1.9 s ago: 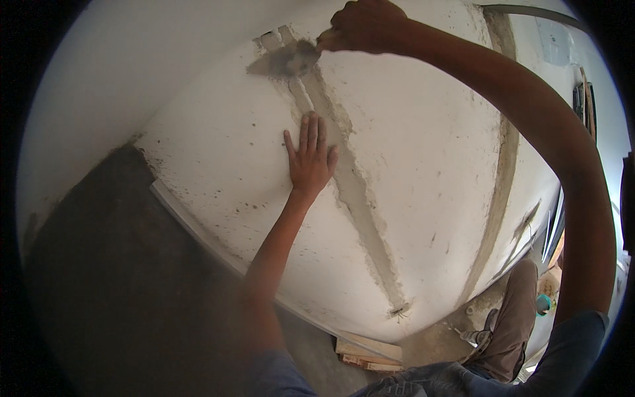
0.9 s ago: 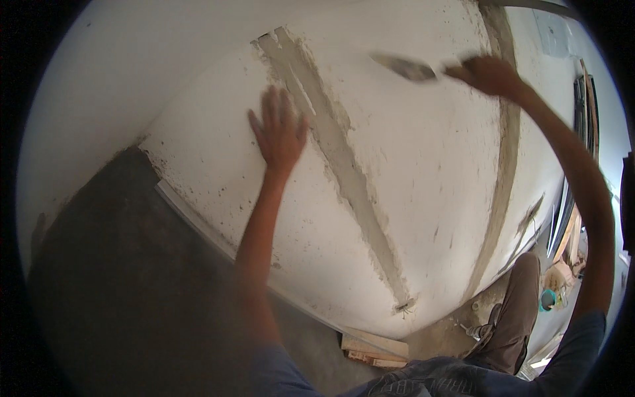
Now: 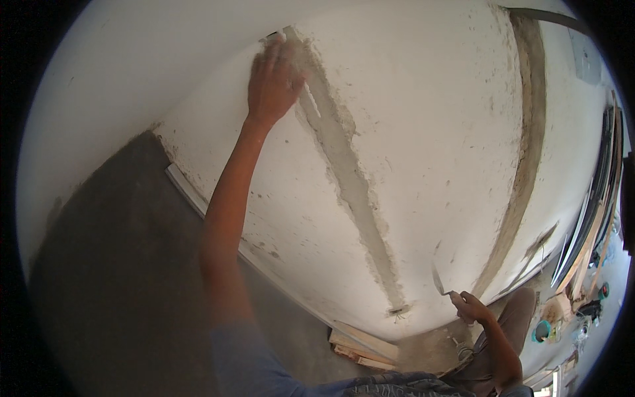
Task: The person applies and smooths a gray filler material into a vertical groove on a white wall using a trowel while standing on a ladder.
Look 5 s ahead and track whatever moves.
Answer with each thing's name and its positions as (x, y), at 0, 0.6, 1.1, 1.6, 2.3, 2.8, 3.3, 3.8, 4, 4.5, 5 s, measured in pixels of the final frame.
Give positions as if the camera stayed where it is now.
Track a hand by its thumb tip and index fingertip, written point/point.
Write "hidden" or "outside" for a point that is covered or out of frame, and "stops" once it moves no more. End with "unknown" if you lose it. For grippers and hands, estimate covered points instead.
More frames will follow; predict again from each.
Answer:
pointed metal trowel with wooden handle: (439, 284) (261, 101) (267, 77) (287, 78) (407, 298) (426, 300) (347, 115) (278, 103) (281, 96) (279, 99) (280, 74)
left hand: (302, 71)/(289, 43) (257, 132)/(242, 112) (260, 132)/(244, 111) (260, 132)/(244, 111) (309, 72)/(276, 50) (289, 91)/(258, 75) (256, 156)/(241, 140) stops
right hand: (453, 296)/(457, 303) (281, 125)/(282, 122) (283, 99)/(282, 86) (303, 105)/(304, 89) (420, 313)/(424, 317) (436, 320)/(440, 316) (389, 129)/(406, 121) (309, 79)/(316, 55) (312, 81)/(318, 55) (314, 78)/(316, 59) (310, 72)/(316, 53)

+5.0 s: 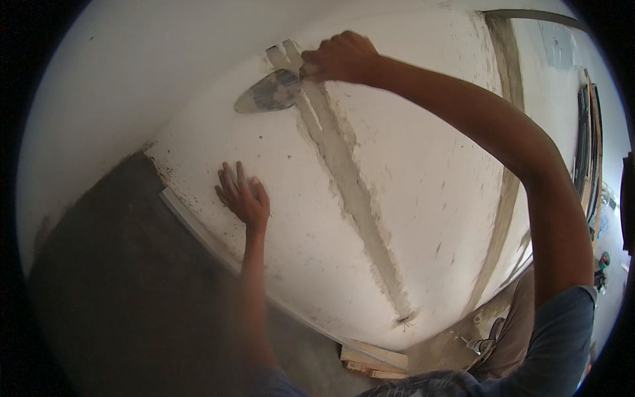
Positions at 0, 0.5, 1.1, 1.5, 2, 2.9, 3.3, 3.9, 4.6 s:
pointed metal trowel with wooden handle: (278, 90) (273, 92) (268, 105) (272, 100) (274, 80) (274, 75) (271, 78) (267, 82) (269, 69)
right hand: (308, 87)/(313, 69) (305, 87)/(311, 69) (303, 90)/(313, 72) (306, 79)/(316, 61) (307, 73)/(319, 57) (307, 69)/(320, 54) (304, 70)/(315, 51) (302, 68)/(315, 51) (303, 60)/(315, 45)

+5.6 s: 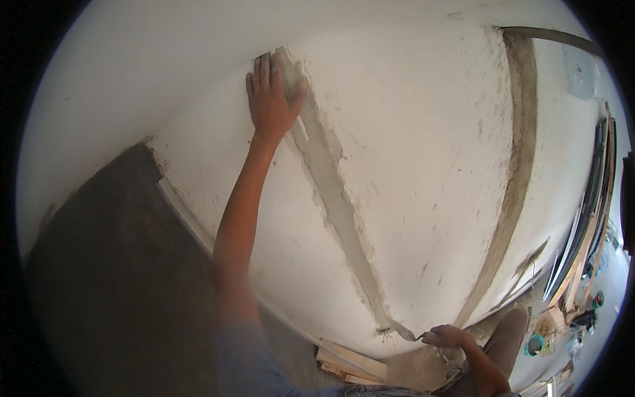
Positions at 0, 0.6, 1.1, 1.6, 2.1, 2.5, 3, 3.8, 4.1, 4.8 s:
pointed metal trowel with wooden handle: (405, 332) (403, 329) (410, 270) (280, 125) (271, 112) (279, 91) (283, 103) (297, 91) (287, 93) (343, 51)
left hand: (306, 84)/(277, 58) (325, 107)/(306, 75) (239, 119)/(215, 103) (261, 188)/(245, 166) (263, 190)/(247, 170) (276, 209)/(259, 188) (281, 216)/(261, 198) (263, 218)/(242, 211) (273, 221)/(250, 210) (279, 221)/(253, 208)
right hand: (423, 341)/(430, 338) (422, 342)/(430, 336) (435, 299)/(439, 287) (323, 113)/(330, 88) (312, 90)/(312, 64) (320, 97)/(324, 73) (326, 97)/(334, 74) (331, 90)/(339, 65) (329, 89)/(336, 67) (375, 85)/(380, 77)

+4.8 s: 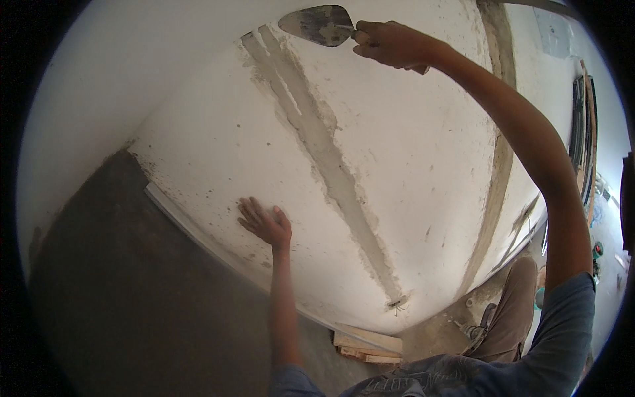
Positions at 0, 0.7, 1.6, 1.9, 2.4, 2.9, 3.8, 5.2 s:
pointed metal trowel with wooden handle: (325, 26) (314, 91) (298, 160) (300, 112) (310, 149) (329, 57) (372, 144) (318, 38)
left hand: (276, 207)/(247, 199) (287, 212)/(261, 203) (403, 368)/(405, 369) (409, 363)/(413, 364) (407, 364)/(412, 365) (403, 362)/(406, 363) (407, 312)/(406, 309) (343, 43)/(366, 34)
right hand: (362, 55)/(364, 48) (353, 102)/(345, 88) (334, 181)/(333, 157) (331, 149)/(338, 136) (338, 161)/(346, 152) (349, 87)/(357, 80) (400, 164)/(403, 154) (342, 52)/(357, 62)

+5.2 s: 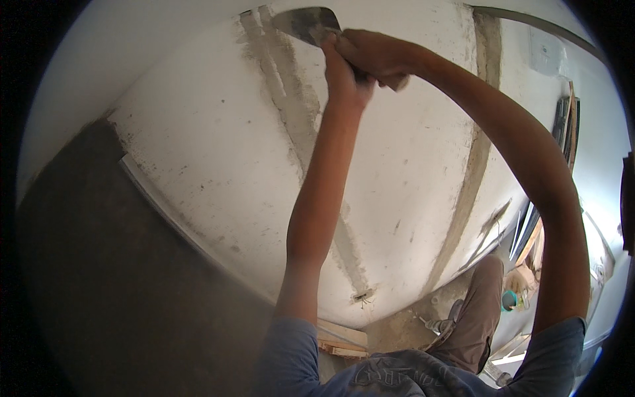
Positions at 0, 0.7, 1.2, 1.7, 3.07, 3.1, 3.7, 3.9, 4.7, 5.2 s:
pointed metal trowel with wooden handle: (314, 26) (327, 49) (328, 52) (334, 86) (305, 51) (306, 59) (303, 46) (305, 63) (307, 63) (311, 99)
left hand: (337, 34)/(360, 28) (343, 39)/(374, 35) (346, 50)/(372, 49) (353, 69)/(381, 69) (345, 82)/(329, 78) (345, 87)/(328, 83) (348, 78)/(324, 82) (350, 92)/(330, 92) (347, 94)/(330, 94) (355, 130)/(328, 127)
right hand: (335, 41)/(347, 53) (347, 52)/(356, 59) (352, 66)/(359, 69) (356, 86)/(359, 86) (309, 92)/(322, 85) (309, 95)/(323, 88) (307, 82)/(319, 76) (311, 96)/(323, 91) (314, 103)/(325, 94) (321, 130)/(334, 126)

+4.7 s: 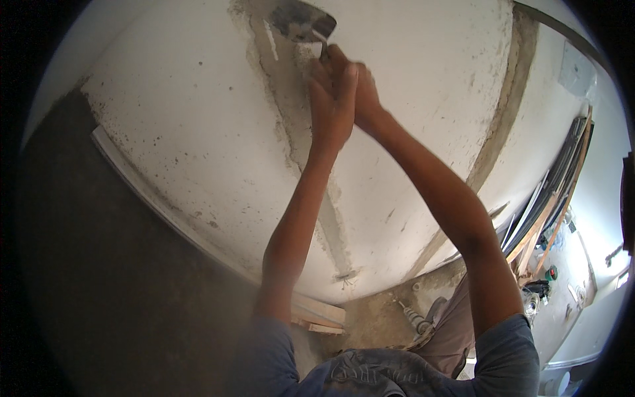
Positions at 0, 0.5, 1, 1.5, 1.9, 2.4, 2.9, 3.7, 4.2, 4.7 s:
pointed metal trowel with wooden handle: (308, 23) (309, 66) (309, 53) (314, 95) (316, 96) (323, 120) (318, 108) (332, 133) (327, 148) (325, 157)
left hand: (352, 65)/(333, 62) (357, 109)/(326, 101) (354, 107)/(321, 97) (352, 136)/(325, 126) (358, 144)/(340, 137) (355, 158)/(337, 145) (357, 162)/(337, 148) (361, 181)/(337, 168) (357, 188)/(339, 176) (356, 191)/(338, 179)
right hand: (311, 71)/(325, 62) (316, 104)/(332, 100) (315, 102)/(332, 100) (316, 130)/(331, 127) (324, 133)/(338, 132) (326, 148)/(339, 146) (327, 154)/(339, 152) (333, 169)/(344, 168) (331, 177)/(342, 177) (331, 186)/(341, 184)

